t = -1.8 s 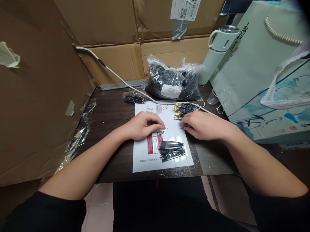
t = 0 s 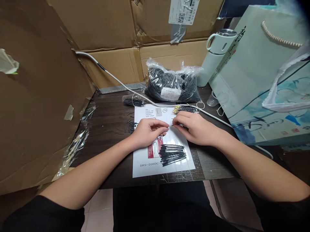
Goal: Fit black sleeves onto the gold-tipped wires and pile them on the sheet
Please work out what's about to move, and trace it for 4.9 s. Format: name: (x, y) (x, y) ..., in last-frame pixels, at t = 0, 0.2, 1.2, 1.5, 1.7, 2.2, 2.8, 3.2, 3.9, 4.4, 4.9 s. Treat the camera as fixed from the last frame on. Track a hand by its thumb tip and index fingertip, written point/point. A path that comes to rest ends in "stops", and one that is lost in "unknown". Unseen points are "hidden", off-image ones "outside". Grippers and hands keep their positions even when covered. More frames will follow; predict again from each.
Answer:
black wire with gold tip: (171, 126) (171, 126) (170, 127) (169, 127) (169, 127) (169, 128) (170, 125) (170, 125) (167, 131) (166, 140) (173, 143)
small black sleeve: hidden hidden (168, 127) (168, 127) (167, 127) (168, 128) (168, 126) (169, 126) (165, 132) (164, 141) (165, 142)
left hand: (169, 129)/(170, 127) (169, 130)/(170, 128) (168, 130)/(170, 126) (169, 130)/(170, 127) (168, 129)/(170, 127) (169, 131)/(170, 125) (170, 130)/(169, 128) (170, 130)/(168, 128) (151, 127)/(157, 120) (143, 131)/(144, 133) (154, 130)/(153, 130)
right hand: (177, 126)/(175, 129) (177, 126)/(175, 129) (173, 128)/(172, 129) (173, 128)/(172, 129) (173, 128)/(172, 129) (172, 128)/(172, 130) (174, 125)/(173, 127) (174, 125)/(173, 127) (170, 130)/(171, 132) (170, 140)/(171, 142) (176, 129)/(178, 130)

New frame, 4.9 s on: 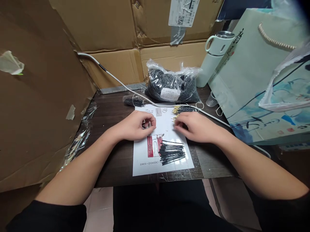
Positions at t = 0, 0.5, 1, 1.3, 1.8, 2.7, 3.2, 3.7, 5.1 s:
left hand: (154, 130)/(154, 129) (169, 131)/(167, 129) (168, 131)/(167, 129) (169, 130)/(167, 126) (169, 130)/(167, 126) (169, 130)/(168, 129) stops
right hand: (176, 129)/(178, 130) (182, 120)/(182, 122) (179, 120)/(179, 121) (179, 119)/(180, 122) (176, 122)/(176, 124) (177, 125)/(174, 128) (175, 127)/(171, 129) stops

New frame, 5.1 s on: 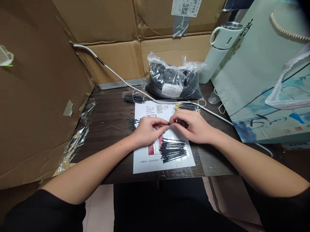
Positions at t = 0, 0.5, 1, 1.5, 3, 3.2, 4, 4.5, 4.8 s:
black wire with gold tip: (170, 124) (171, 124) (170, 124) (171, 124) (173, 141) hidden hidden hidden hidden
small black sleeve: (169, 124) (169, 124) (169, 124) (169, 124) (165, 139) hidden hidden hidden hidden
left hand: (169, 128)/(170, 126) (169, 128)/(170, 126) (169, 128)/(170, 126) (169, 127)/(170, 126) (150, 129)/(149, 130) (165, 131)/(163, 130) (170, 126)/(167, 122) stops
right hand: (175, 124)/(172, 125) (175, 124)/(172, 126) (176, 124)/(172, 126) (176, 124)/(173, 126) (176, 131)/(173, 131) (182, 119)/(183, 119) (180, 116)/(180, 118) (176, 123)/(175, 124) (176, 124)/(174, 125)

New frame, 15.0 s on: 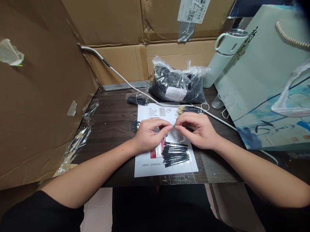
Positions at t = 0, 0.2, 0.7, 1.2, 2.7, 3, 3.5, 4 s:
black wire with gold tip: (175, 126) (175, 126) (173, 133) (171, 144) hidden hidden hidden hidden
small black sleeve: (173, 126) (174, 126) (169, 133) (168, 143) hidden hidden hidden hidden
left hand: (172, 128)/(173, 129) (172, 128)/(172, 132) (156, 122)/(155, 124) (143, 127)/(144, 129) (173, 132)/(170, 130) stops
right hand: (178, 127)/(177, 129) (178, 128)/(176, 130) (175, 133)/(175, 135) (177, 142)/(175, 147) (182, 122)/(183, 124) (181, 120)/(182, 123) (180, 125)/(177, 128) (180, 129)/(177, 130)

